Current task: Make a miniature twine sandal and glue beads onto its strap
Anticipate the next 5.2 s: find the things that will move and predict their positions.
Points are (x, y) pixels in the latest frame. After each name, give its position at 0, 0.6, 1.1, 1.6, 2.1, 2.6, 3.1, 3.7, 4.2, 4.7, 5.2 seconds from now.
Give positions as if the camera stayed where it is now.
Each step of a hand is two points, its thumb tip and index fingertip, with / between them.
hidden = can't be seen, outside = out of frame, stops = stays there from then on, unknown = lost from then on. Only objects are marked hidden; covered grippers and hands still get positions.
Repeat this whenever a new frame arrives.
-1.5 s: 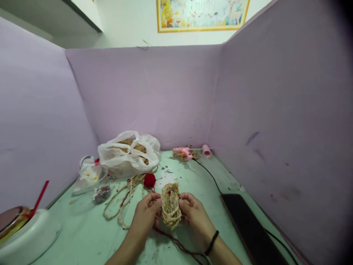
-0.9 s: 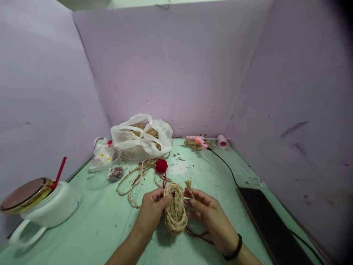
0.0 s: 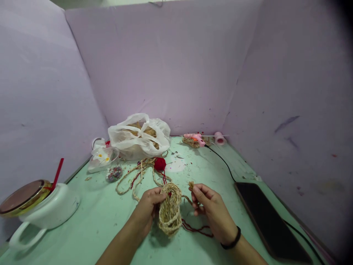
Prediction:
miniature woven twine sandal: (170, 210) (171, 218) (179, 197) (178, 198) (175, 203) (174, 216) (174, 223) (174, 228) (178, 222) (178, 229) (178, 228)
left hand: (171, 195)/(172, 195) (176, 200)/(175, 202) (167, 196)/(170, 192) (172, 204)/(173, 195) (168, 196)/(170, 194) (172, 206)/(172, 205) (176, 209)/(175, 207) (177, 210)/(176, 211) (177, 209)/(176, 210) (176, 216)/(175, 214) (177, 213)/(174, 212)
right hand: (192, 186)/(191, 194) (182, 200)/(184, 207) (190, 188)/(189, 191) (187, 190)/(187, 194) (184, 194)/(184, 198) (187, 197)/(187, 204) (180, 204)/(179, 209) (181, 208)/(177, 210) (179, 205)/(179, 198) (179, 215)/(179, 214) (180, 211)/(178, 213)

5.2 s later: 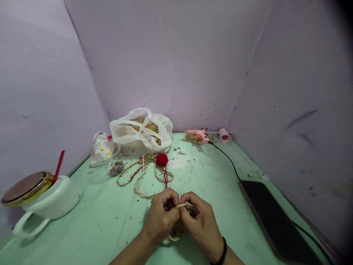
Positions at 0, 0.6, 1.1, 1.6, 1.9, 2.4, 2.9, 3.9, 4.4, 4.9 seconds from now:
miniature woven twine sandal: (179, 224) (177, 215) (179, 216) (176, 226) (176, 225) (176, 227) (177, 222) (174, 222) (171, 223) (178, 208)
left hand: (179, 209)/(176, 208) (179, 198)/(179, 199) (179, 197)/(180, 202) (180, 201)/(176, 206) (178, 197)/(175, 206) (181, 197)/(176, 205) (181, 207)/(177, 206) (176, 200)/(178, 202) (172, 197)/(172, 200) (176, 199)/(176, 201)
right hand: (182, 207)/(180, 209) (182, 201)/(181, 201) (184, 199)/(181, 197) (182, 204)/(178, 205) (181, 211)/(177, 206) (183, 209)/(179, 206) (185, 203)/(183, 206) (181, 204)/(181, 203) (178, 203)/(175, 198) (183, 195)/(181, 196)

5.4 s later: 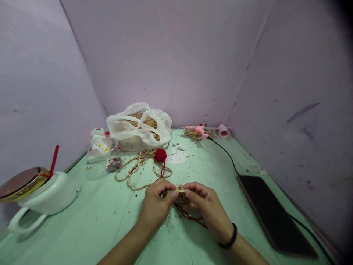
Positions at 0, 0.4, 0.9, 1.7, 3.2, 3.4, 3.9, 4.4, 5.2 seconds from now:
miniature woven twine sandal: (180, 197) (174, 202) (176, 206) (179, 204) (173, 182) (178, 177) (182, 174) (179, 176) (179, 177)
left hand: (178, 192)/(178, 194) (179, 191)/(177, 195) (179, 186)/(177, 190) (183, 192)/(183, 195) (173, 176)/(172, 185) (172, 180)/(175, 183) (169, 192)/(178, 186) (172, 185)/(168, 184) (175, 185)/(171, 191)
right hand: (182, 191)/(182, 190) (183, 191)/(181, 192) (183, 189)/(181, 193) (186, 188)/(182, 185) (179, 191)/(175, 193) (184, 186)/(182, 191) stops

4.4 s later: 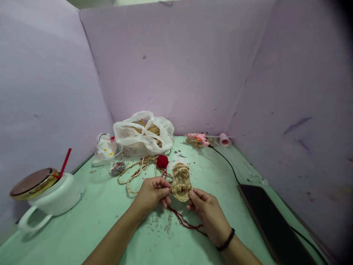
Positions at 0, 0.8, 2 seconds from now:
left hand: (174, 190)/(170, 189) (177, 190)/(173, 196) (178, 193)/(175, 197)
right hand: (187, 191)/(184, 195) (187, 190)/(184, 198) (193, 184)/(186, 193)

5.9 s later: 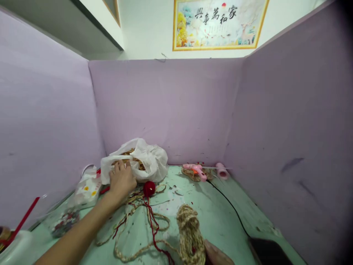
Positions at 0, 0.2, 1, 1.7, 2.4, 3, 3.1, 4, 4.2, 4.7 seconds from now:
miniature woven twine sandal: hidden (184, 245) (167, 262) (162, 259) (162, 262) outside outside (176, 261) (176, 259) (174, 257)

